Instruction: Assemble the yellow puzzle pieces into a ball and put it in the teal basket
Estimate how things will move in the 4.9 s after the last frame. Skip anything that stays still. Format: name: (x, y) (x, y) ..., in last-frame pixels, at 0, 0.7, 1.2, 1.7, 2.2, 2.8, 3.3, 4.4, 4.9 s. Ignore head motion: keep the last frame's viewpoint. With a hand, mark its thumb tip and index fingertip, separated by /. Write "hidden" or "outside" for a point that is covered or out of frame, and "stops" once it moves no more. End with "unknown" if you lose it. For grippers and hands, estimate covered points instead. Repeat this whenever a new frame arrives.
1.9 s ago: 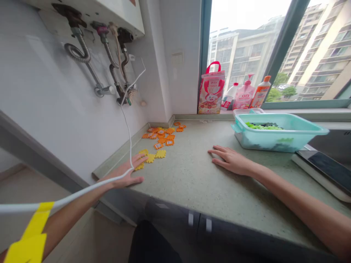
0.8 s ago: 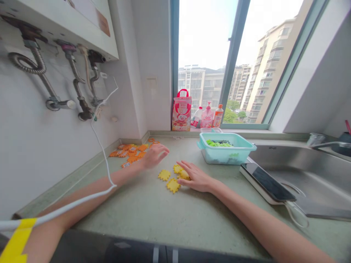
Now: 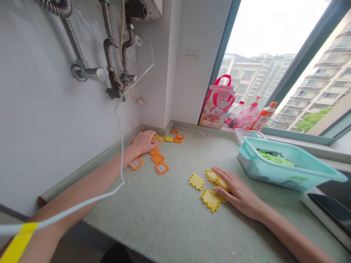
stack of yellow puzzle pieces: hidden hidden hidden hidden hidden hidden hidden (233, 174) (222, 188)
yellow puzzle piece: hidden hidden hidden hidden (173, 154) (185, 171) (186, 192) (188, 194) (188, 194)
yellow puzzle piece: hidden hidden hidden hidden hidden (184, 157) (194, 178) (202, 185) (202, 185)
yellow puzzle piece: (169, 139) (169, 139) (169, 139) (169, 139) (169, 139) (184, 148) (195, 161) stops
yellow puzzle piece: hidden hidden hidden hidden hidden (175, 155) hidden (184, 170) (198, 180)
left hand: (159, 142)/(156, 138) (156, 145)/(151, 147) (139, 133)/(141, 135) (161, 144)/(161, 138) (177, 164)/(176, 154) (185, 152)/(181, 143) (203, 188)/(195, 164) (181, 174)/(184, 169) (192, 185)/(201, 181)
right hand: (216, 189)/(210, 170) (216, 188)/(210, 170) (216, 189)/(209, 171) (215, 187)/(209, 170) (215, 187)/(209, 169) (213, 185)/(208, 167) (234, 185)/(221, 174) (236, 182)/(228, 170) (223, 196)/(219, 186)

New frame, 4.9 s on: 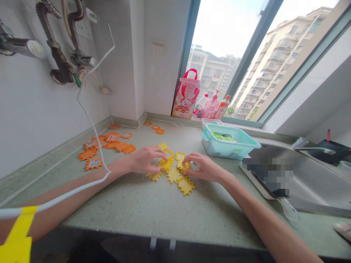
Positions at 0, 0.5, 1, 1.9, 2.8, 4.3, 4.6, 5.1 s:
stack of yellow puzzle pieces: (185, 166) (183, 155) (185, 154) (189, 165) (187, 180) (171, 174) (180, 169) (176, 164)
yellow puzzle piece: (154, 175) (154, 175) (154, 175) (154, 175) (154, 172) (162, 158) (163, 162) hidden
yellow puzzle piece: (163, 147) (163, 147) (164, 147) (152, 158) hidden hidden hidden hidden
left hand: (160, 167)/(167, 163) (165, 169)/(166, 165) (160, 154)/(166, 149) (148, 163)/(153, 157) (149, 178)/(156, 169) (159, 165)/(165, 154) (159, 167)/(166, 159) (169, 175)/(169, 165)
right hand: (185, 172)/(182, 165) (187, 160)/(185, 154) (186, 158)/(186, 157) (192, 172)/(188, 164) (191, 190)/(186, 178) (173, 185)/(172, 172) (183, 179)/(180, 167) (176, 171)/(178, 160)

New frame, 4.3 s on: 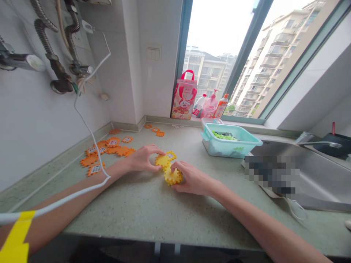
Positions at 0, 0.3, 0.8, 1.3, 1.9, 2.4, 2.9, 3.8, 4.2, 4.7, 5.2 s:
stack of yellow puzzle pieces: (173, 176) (182, 171) (177, 166) (173, 168) (173, 168) (175, 168) (174, 172) (178, 170) (215, 138) (243, 131) (241, 130)
yellow puzzle piece with picture: (171, 156) (171, 156) (171, 156) (171, 156) (162, 152) (172, 165) hidden hidden hidden hidden hidden
left hand: (161, 168)/(165, 157) (160, 170)/(167, 161) (170, 178)/(170, 168) (161, 179)/(172, 157) (160, 158)/(161, 149) (169, 171)/(175, 166) (170, 170)/(174, 168) (159, 161)/(168, 159) (161, 165)/(170, 164) (164, 168)/(170, 169) (164, 169)/(169, 170)
right hand: (175, 188)/(173, 175) (185, 181)/(181, 169) (177, 173)/(178, 162) (172, 180)/(173, 165) (172, 176)/(173, 167) (173, 176)/(172, 155) (170, 180)/(164, 155) (178, 178)/(170, 163) (212, 143)/(210, 130) (236, 133)/(242, 123) (236, 134)/(241, 125)

